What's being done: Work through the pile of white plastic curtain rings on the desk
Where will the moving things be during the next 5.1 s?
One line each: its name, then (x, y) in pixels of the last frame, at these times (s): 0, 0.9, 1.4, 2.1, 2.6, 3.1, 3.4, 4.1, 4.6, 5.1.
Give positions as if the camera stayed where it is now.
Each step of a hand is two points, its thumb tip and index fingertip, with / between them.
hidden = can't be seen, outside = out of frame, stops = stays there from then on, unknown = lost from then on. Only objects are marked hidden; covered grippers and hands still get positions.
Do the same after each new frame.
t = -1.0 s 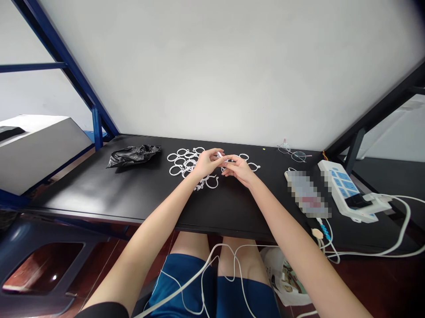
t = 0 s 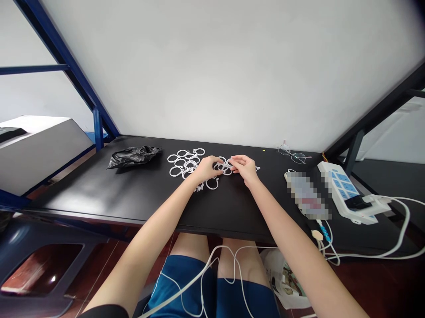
white plastic curtain ring: (212, 184) (213, 181) (221, 162) (223, 164) stops
left hand: (222, 172)/(225, 163) (215, 178)/(221, 175) (226, 163)/(224, 158) (228, 166)/(225, 161) (229, 170)/(229, 165) (229, 171)/(229, 166) (230, 171)/(229, 166) (227, 172)/(228, 163) (214, 165)/(214, 160) (216, 166)/(215, 161)

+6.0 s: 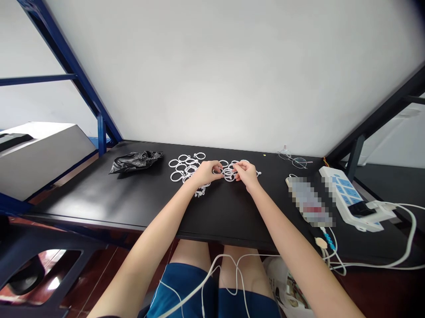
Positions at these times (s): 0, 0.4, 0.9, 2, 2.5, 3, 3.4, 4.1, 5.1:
white plastic curtain ring: (201, 155) (202, 156) (206, 164) (211, 166) (209, 167) (207, 166) (214, 164) (221, 166) (223, 166)
left hand: (225, 176)/(223, 170) (205, 165)/(206, 162) (202, 167)/(206, 167) (212, 166)/(207, 170) (206, 165)/(207, 162) (206, 163)/(209, 164) (215, 161)/(217, 160) (227, 168)/(227, 167) (231, 169)/(227, 166)

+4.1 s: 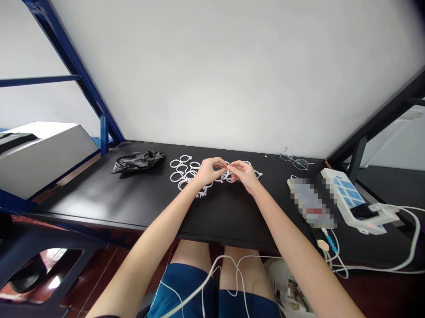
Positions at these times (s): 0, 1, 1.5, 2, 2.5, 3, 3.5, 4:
left hand: (228, 169)/(228, 168) (233, 170)/(228, 167) (232, 168)/(227, 169) (231, 168)/(226, 169) (232, 169)/(227, 170) (232, 168)/(227, 170) (229, 171)/(226, 166) (214, 176)/(222, 168)

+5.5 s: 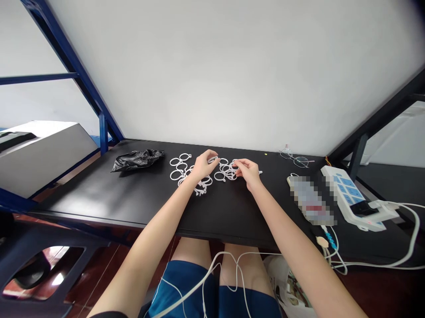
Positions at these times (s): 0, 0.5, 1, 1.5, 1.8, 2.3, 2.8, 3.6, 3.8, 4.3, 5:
white plastic curtain ring: (214, 161) (219, 162) (221, 163) (221, 163) (224, 163) stops
left hand: (219, 159)/(218, 157) (222, 157)/(220, 164) (228, 161)/(222, 169) (226, 156)/(223, 166) (226, 155)/(230, 163) (227, 155)/(235, 164) (226, 154)/(234, 164) (227, 162)/(229, 167) (227, 163)/(228, 167) (226, 165)/(227, 165) (226, 163)/(224, 162)
right hand: (234, 161)/(235, 162) (235, 160)/(235, 162) (235, 160)/(235, 162) (236, 160)/(235, 162) (231, 161)/(235, 153) (223, 169)/(227, 160) (222, 170)/(227, 160) (223, 171)/(224, 161) stops

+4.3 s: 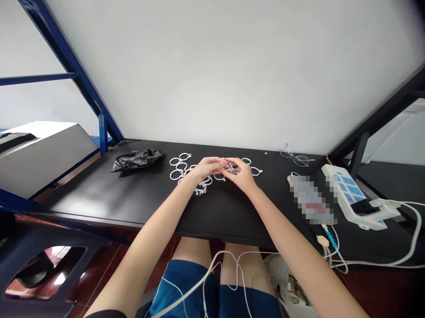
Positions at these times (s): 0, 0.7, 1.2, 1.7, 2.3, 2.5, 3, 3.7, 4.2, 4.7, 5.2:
left hand: (226, 164)/(226, 164) (226, 162)/(224, 161) (226, 161)/(224, 161) (225, 161)/(224, 162) (225, 161)/(225, 163) (227, 163)/(224, 164) (225, 167)/(225, 166) (216, 165)/(221, 161) (207, 177)/(219, 166) (206, 173)/(218, 168) (207, 167)/(217, 163)

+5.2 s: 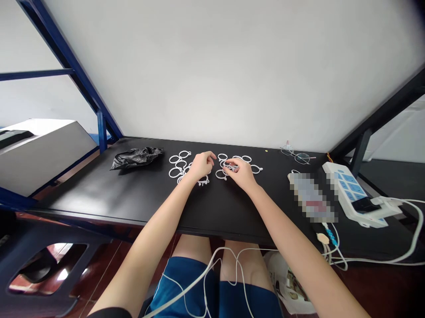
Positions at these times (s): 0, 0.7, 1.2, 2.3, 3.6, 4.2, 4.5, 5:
white plastic curtain ring: hidden (212, 161) (218, 161) (223, 162) stops
left hand: (207, 165)/(217, 161) (215, 160)/(218, 155) (219, 160)/(223, 158) (226, 162)/(226, 160) (229, 161)/(227, 163) (228, 154)/(228, 162) (227, 152)/(230, 163) (226, 157)/(227, 164)

